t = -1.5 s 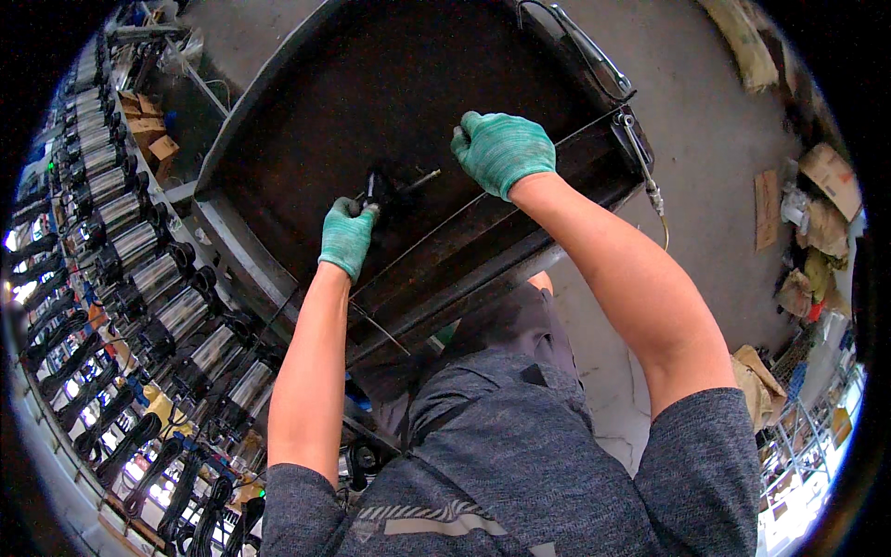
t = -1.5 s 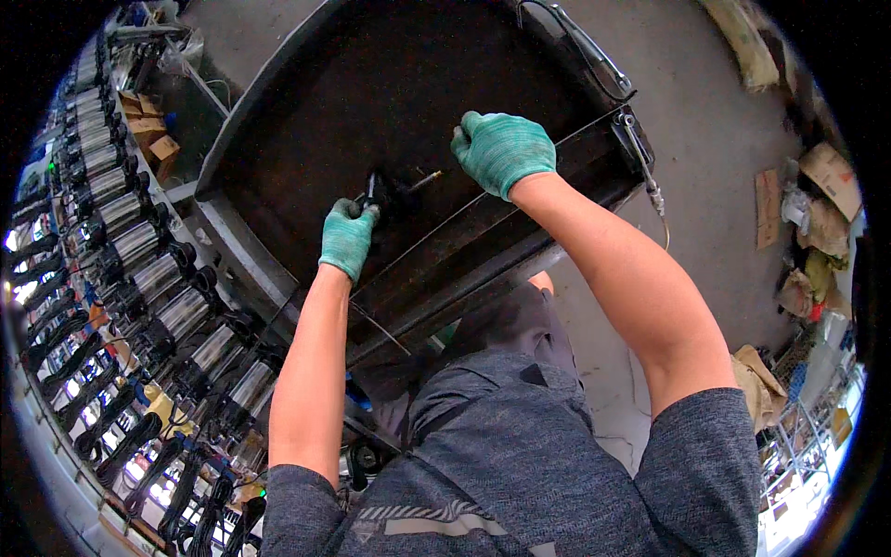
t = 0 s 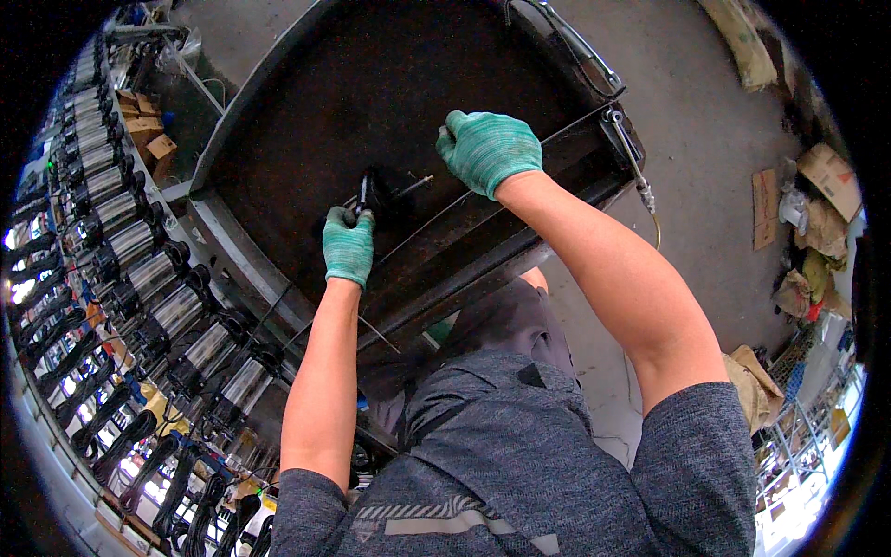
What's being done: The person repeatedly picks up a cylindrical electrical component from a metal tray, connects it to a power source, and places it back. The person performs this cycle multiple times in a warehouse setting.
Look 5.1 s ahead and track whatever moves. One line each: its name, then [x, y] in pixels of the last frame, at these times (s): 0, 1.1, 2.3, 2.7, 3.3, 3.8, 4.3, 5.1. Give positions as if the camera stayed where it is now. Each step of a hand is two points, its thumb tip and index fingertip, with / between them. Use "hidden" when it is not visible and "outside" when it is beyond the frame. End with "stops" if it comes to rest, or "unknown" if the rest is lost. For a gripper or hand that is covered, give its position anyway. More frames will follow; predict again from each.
steel and black cylindrical pump with cable: [359, 203] [335, 213] [407, 289] [407, 308] stops
T-shaped metal air fitting: [415, 185] [396, 186] [508, 238] hidden hidden hidden hidden hidden
T-handle socket wrench: hidden hidden [325, 380] [341, 350] [355, 338] stops
left hand: [368, 212]/[355, 224] [340, 219]/[328, 234] [466, 321]/[446, 309] [332, 345]/[332, 335] [338, 331]/[352, 334] [340, 340]/[350, 344] [341, 349]/[340, 340] [328, 341]/[344, 336]

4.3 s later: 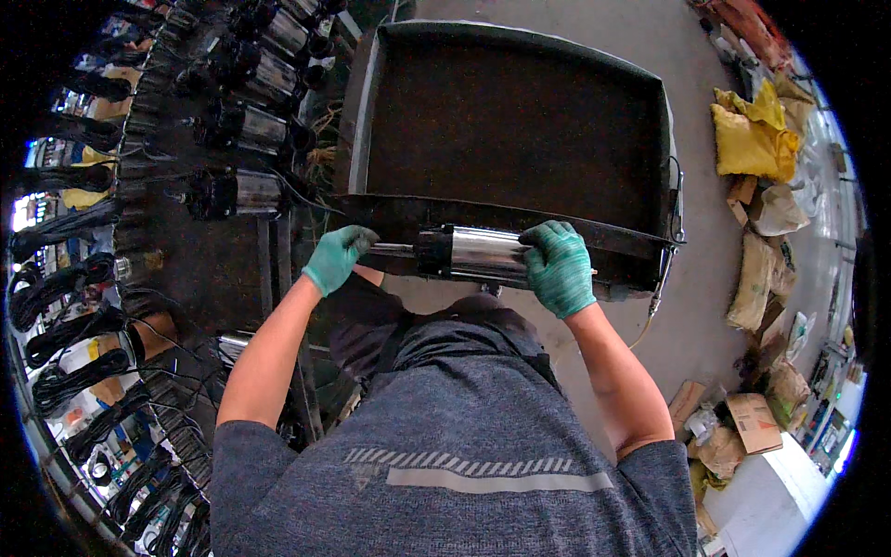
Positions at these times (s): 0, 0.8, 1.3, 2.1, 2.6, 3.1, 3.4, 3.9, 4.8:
T-handle socket wrench: [388, 248] [386, 248] [387, 248] [340, 206] stops
left hand: [373, 242]/[374, 235] [370, 226]/[377, 237] [364, 234]/[370, 238] [305, 198]/[308, 205] [329, 199]/[327, 175] [392, 273]/[398, 246] [415, 264]/[425, 234] [411, 255]/[428, 230] [412, 250]/[430, 228]
right hand: [531, 249]/[528, 240] [527, 251]/[529, 242] [531, 249]/[530, 242] [529, 249]/[530, 240] [532, 249]/[530, 240] [571, 233]/[572, 223] [584, 254]/[576, 271] [566, 259]/[557, 243] [580, 249]/[561, 256]

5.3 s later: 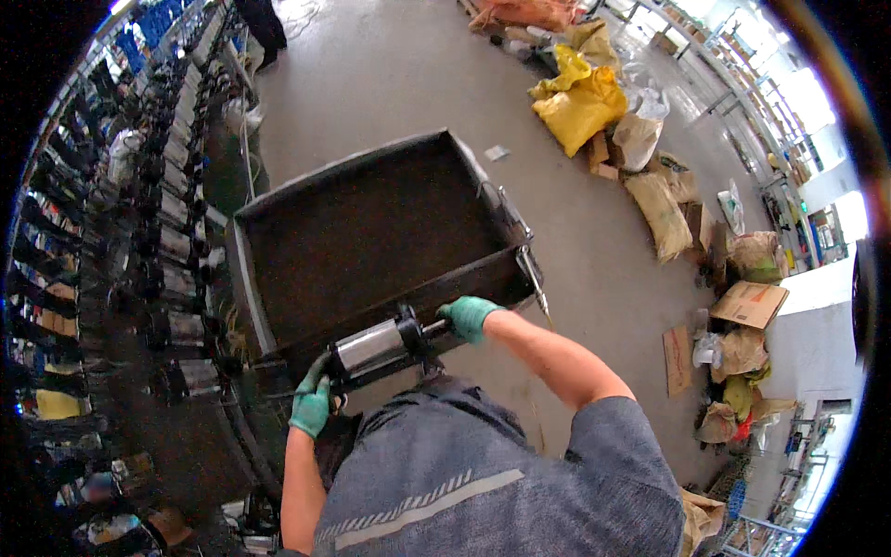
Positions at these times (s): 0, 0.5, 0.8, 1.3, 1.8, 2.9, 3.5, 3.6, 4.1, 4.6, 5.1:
steel and black cylindrical pump with cable: [370, 347] [371, 349] [369, 348] [407, 326] [439, 320] [358, 352] [443, 316] [440, 313] [376, 338] [230, 441] [227, 464]
T-shaped metal air fitting: [436, 327] [437, 327] [452, 312] [529, 274] hidden hidden hidden hidden hidden hidden hidden
left hand: [324, 378]/[329, 355] [320, 376]/[322, 361] [277, 386]/[290, 390] [225, 389]/[260, 408] [299, 362]/[323, 381] [248, 395]/[253, 391] [280, 346]/[302, 366] [281, 354]/[303, 372] [207, 409]/[239, 417] [125, 475]/[142, 471] [163, 459]/[165, 461]
right hand: [458, 331]/[443, 318] [444, 320]/[434, 305] [468, 317]/[462, 306] [531, 285]/[535, 281] [476, 300]/[476, 291] [385, 329]/[394, 314] [471, 300]/[468, 289] [470, 298]/[468, 287] [424, 307]/[402, 293] [259, 421]/[249, 423] [268, 437]/[264, 431]

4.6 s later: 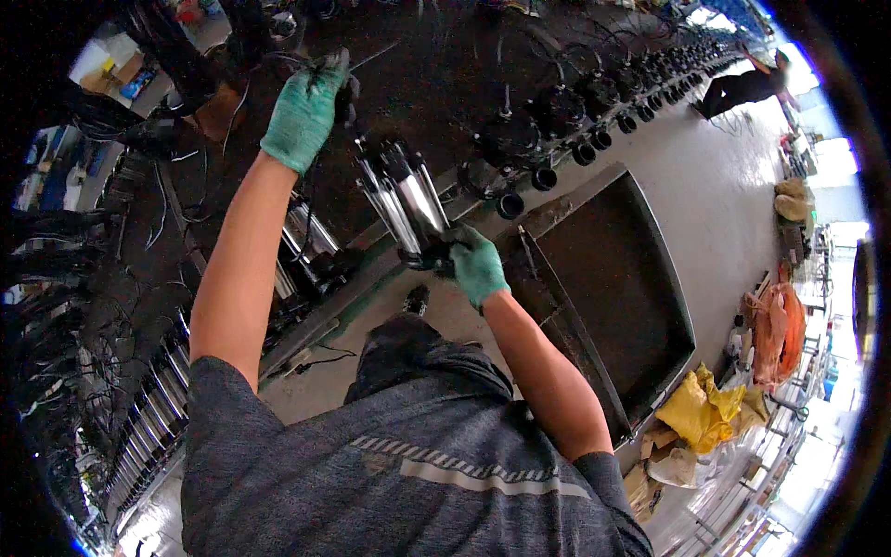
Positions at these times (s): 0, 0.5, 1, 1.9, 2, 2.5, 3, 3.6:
steel and black cylindrical pump with cable: [406, 205] [361, 196] [354, 188] stops
steel and black cylindrical pump with cable: [482, 181] [482, 181] [505, 151] [547, 347] [549, 354] [544, 345] [535, 327] [535, 326]
left hand: [345, 59]/[357, 91] [360, 114]/[346, 109] [513, 91]/[513, 124] [521, 269]/[515, 287] [519, 281]/[510, 294] [510, 299]/[499, 291] [520, 322]/[523, 287] [524, 326]/[524, 291]
right hand: [454, 248]/[445, 233] [450, 273]/[447, 259] [539, 362]/[535, 354] [583, 389]/[585, 371] [590, 391]/[592, 377] [588, 377]/[596, 374] [597, 402]/[600, 399] [594, 432]/[584, 431]

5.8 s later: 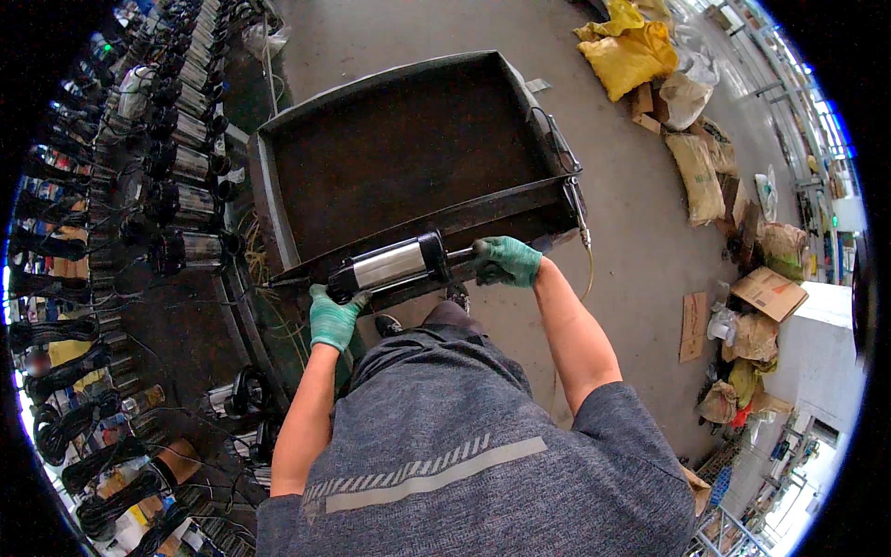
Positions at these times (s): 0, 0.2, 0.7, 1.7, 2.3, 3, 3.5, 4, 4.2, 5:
right hand: [476, 236]/[470, 256] [470, 228]/[472, 255] [468, 225]/[457, 237] [469, 229]/[461, 244] [467, 238]/[467, 234] [477, 252]/[464, 237] [461, 255]/[457, 240] [459, 254]/[454, 231] [473, 259]/[453, 231] [516, 237]/[515, 212]

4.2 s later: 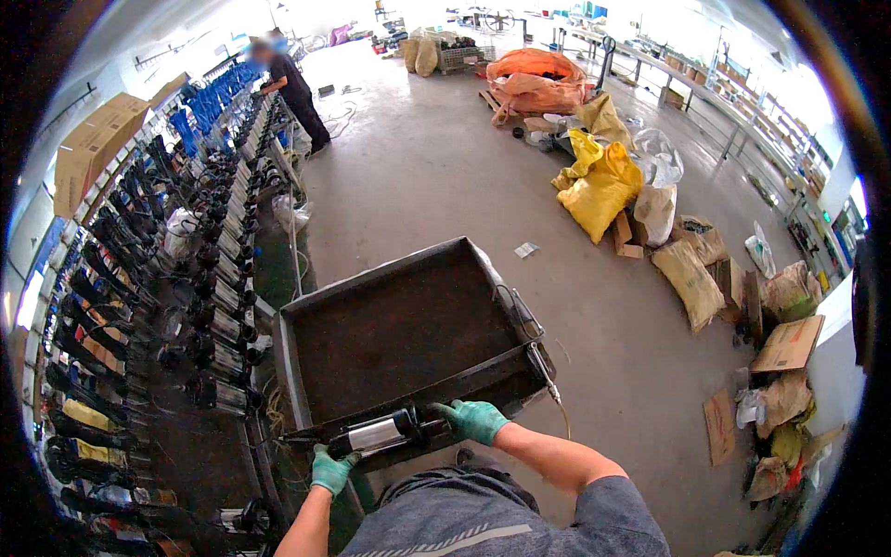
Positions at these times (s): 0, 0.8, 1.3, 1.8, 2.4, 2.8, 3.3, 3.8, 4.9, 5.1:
steel and black cylindrical pump with cable: [374, 434] [371, 434] [378, 434] [380, 435] [380, 436] [379, 435] [380, 436] [388, 433] stops
T-handle socket wrench: [297, 440] [297, 440] [297, 440] [297, 440] [297, 440] [297, 440] [297, 440] [297, 440] [312, 440] [320, 440]
metal air nozzle with hose: [544, 372] [544, 372] [540, 368] [486, 439] [482, 438] [479, 437] [541, 356] [523, 374] stops
left hand: [357, 455]/[333, 444] [354, 458]/[328, 446] [357, 456]/[331, 446] [359, 458]/[332, 446] [360, 459]/[329, 448] [360, 458]/[329, 446] [358, 460]/[332, 448] [358, 454]/[335, 449] [298, 436]/[302, 440] [306, 433]/[309, 437]
right hand: [453, 426]/[433, 405] [488, 403]/[486, 382] [525, 340]/[543, 337] [469, 401]/[465, 408] [467, 401]/[460, 409] [464, 402]/[459, 407] [545, 352]/[549, 351] [432, 375]/[440, 365] [401, 393]/[413, 392] [402, 393]/[414, 391]

